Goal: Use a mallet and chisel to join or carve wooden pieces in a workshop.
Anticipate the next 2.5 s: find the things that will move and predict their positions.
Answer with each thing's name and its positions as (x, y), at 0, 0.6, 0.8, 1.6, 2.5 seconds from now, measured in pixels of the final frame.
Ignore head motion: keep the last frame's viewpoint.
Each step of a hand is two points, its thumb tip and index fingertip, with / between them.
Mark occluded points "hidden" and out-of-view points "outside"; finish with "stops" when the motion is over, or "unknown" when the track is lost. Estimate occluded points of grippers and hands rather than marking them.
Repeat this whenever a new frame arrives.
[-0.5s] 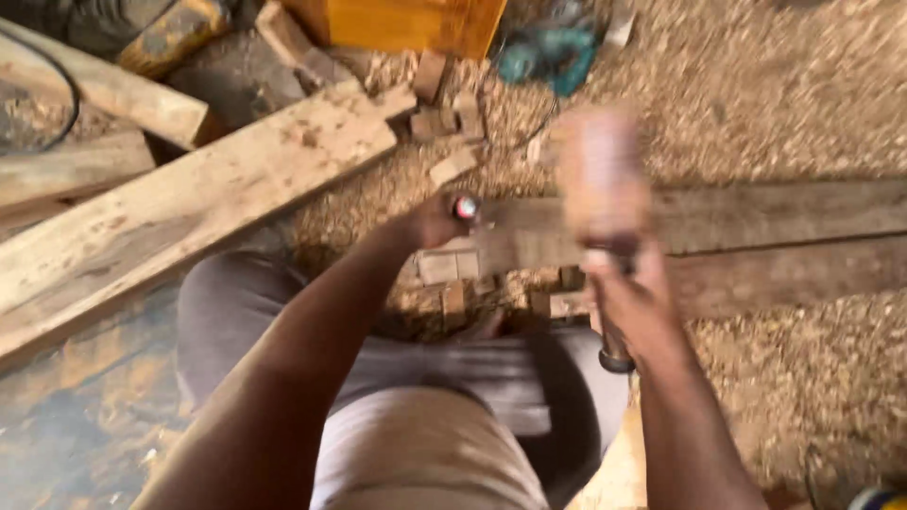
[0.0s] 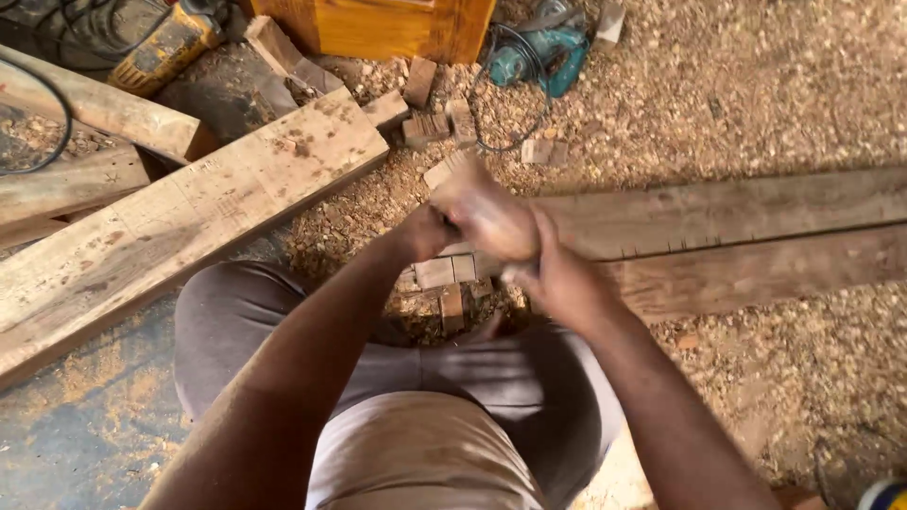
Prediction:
wooden mallet: (496, 231) (871, 213) (498, 258) (605, 356) (609, 345)
chisel with red and black handle: (458, 211) (459, 213) (454, 215) (434, 224) (459, 235)
right hand: (507, 273)/(539, 212) (543, 261)/(562, 215) (521, 309)/(536, 238) (595, 373)/(603, 370) (592, 365)/(611, 362)

